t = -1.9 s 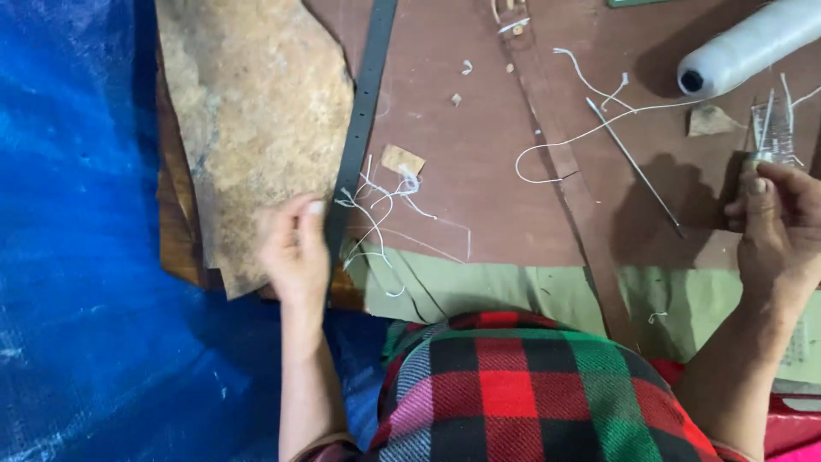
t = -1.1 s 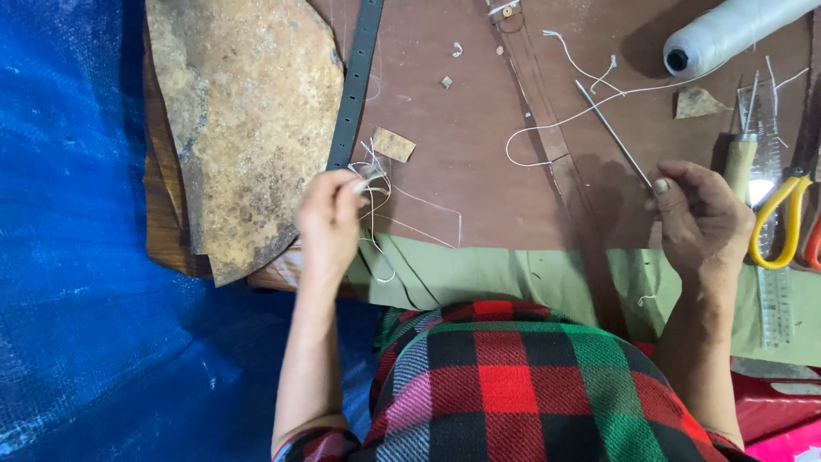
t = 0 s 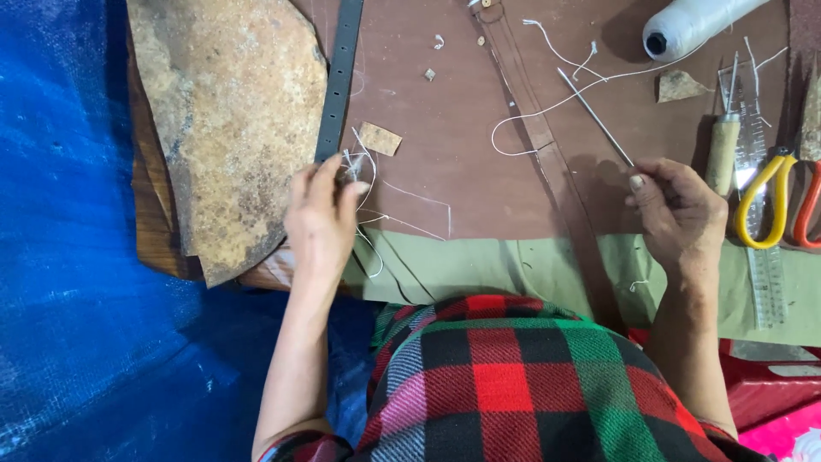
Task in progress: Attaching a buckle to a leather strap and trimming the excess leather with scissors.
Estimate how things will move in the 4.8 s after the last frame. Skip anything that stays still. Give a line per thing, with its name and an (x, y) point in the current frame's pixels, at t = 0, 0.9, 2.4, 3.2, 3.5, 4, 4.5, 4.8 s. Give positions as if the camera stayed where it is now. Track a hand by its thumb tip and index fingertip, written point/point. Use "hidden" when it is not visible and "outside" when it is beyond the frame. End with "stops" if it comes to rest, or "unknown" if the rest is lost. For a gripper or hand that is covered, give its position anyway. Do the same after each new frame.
tangle of white thread scraps: (361, 186) (390, 195) (373, 204) stops
long white thread from the spool: (558, 103) (558, 103) (562, 100) (591, 121) (593, 121) (596, 131) (779, 61) (771, 49)
left hand: (360, 184)/(339, 161) (394, 214)/(394, 202) (490, 142)/(487, 138) (522, 186)/(523, 176) (539, 187)/(547, 178) (535, 202)/(542, 193) (502, 219)/(506, 210) (499, 220)/(503, 212)
right hand: (639, 178)/(637, 166) (639, 189)/(637, 175) (567, 201)/(567, 187) (654, 155)/(654, 144) (561, 185)/(558, 173) (571, 201)/(571, 189) outside outside

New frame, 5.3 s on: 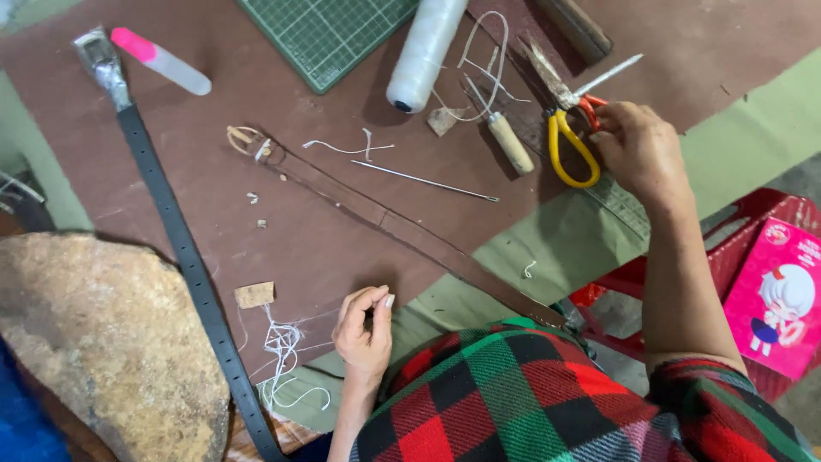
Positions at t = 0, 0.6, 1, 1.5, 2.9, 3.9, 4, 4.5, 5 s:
scissors with yellow and red handles: (568, 103) (572, 101) (617, 106) (509, 189) (478, 226) (463, 257) (461, 258) (454, 277) (426, 311)
black belt with wrapped buckle: (186, 250) (186, 250) (186, 250) (186, 250) (191, 299) (297, 298) (298, 298) (310, 295) (316, 302)
left hand: (386, 298)/(384, 290) (389, 297)/(387, 291) (390, 296)/(387, 290) (231, 276)/(239, 269) (194, 343)/(191, 324) (312, 315)/(278, 300) (313, 315)/(281, 301) (316, 311)/(308, 294) (324, 323)/(307, 301)
right hand: (602, 139)/(599, 114) (592, 147)/(593, 141) (626, 163)/(613, 141) (538, 232)/(489, 194) (496, 265)/(470, 222) (471, 290)/(453, 245) (473, 293)/(453, 248) (468, 325)/(444, 262) (448, 347)/(414, 303)

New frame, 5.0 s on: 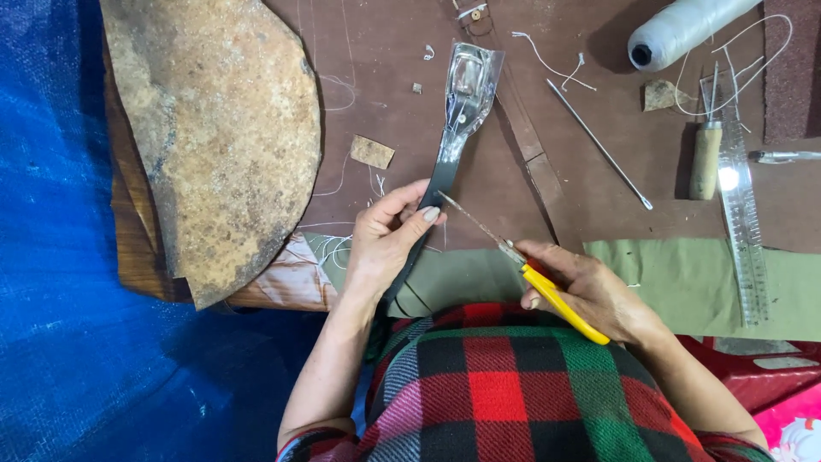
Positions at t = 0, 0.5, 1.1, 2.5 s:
scissors with yellow and red handles: (522, 262) (522, 262) (520, 262) (590, 253)
black belt with wrapped buckle: (437, 189) (438, 188) (438, 192) outside
left hand: (436, 213)/(432, 182) (436, 213)/(431, 182) (436, 221)/(436, 189) outside
right hand: (527, 306)/(515, 248) (521, 301)/(513, 238) (525, 301)/(511, 245) (593, 292)/(583, 243)

